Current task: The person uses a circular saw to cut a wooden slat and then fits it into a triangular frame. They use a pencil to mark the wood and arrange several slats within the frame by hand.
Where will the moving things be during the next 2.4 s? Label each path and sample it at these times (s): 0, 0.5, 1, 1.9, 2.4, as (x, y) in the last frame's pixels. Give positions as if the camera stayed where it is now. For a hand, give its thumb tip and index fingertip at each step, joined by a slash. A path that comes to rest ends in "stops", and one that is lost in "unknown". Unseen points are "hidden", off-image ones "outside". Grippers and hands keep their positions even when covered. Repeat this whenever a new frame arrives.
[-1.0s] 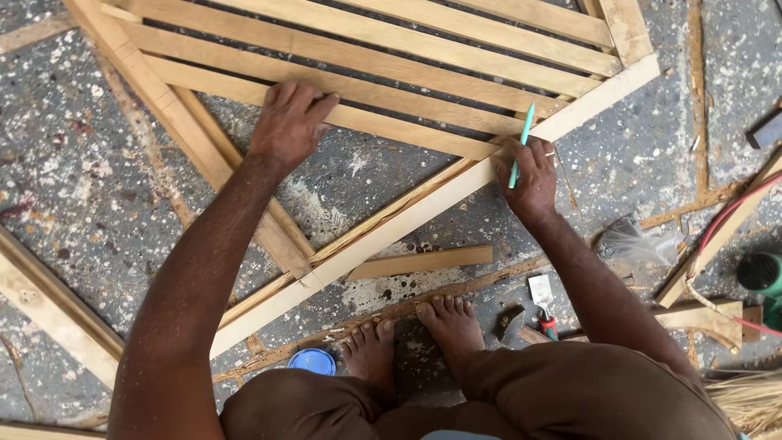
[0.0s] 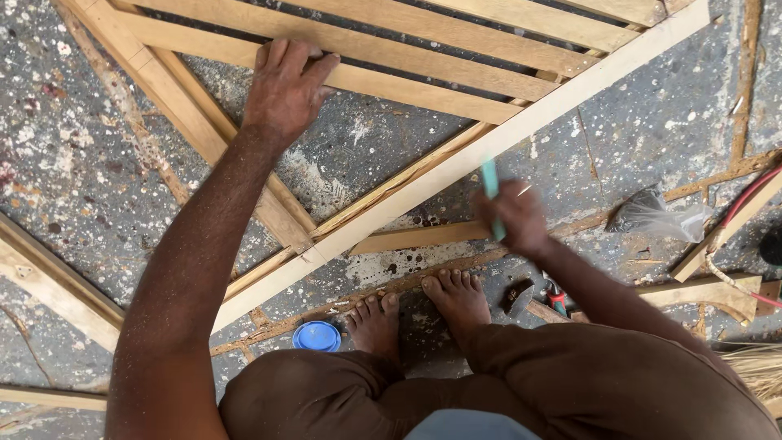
mint green pencil: (492, 197) (509, 211) (616, 80) (626, 129) (631, 103)
short wooden slat with angled end: (422, 237) (457, 223) (649, 88) (615, 63) (566, 87)
right hand: (477, 206)/(479, 200) (487, 230)/(494, 223) (569, 99)/(584, 90) (600, 114)/(606, 80) (588, 116)/(603, 107)

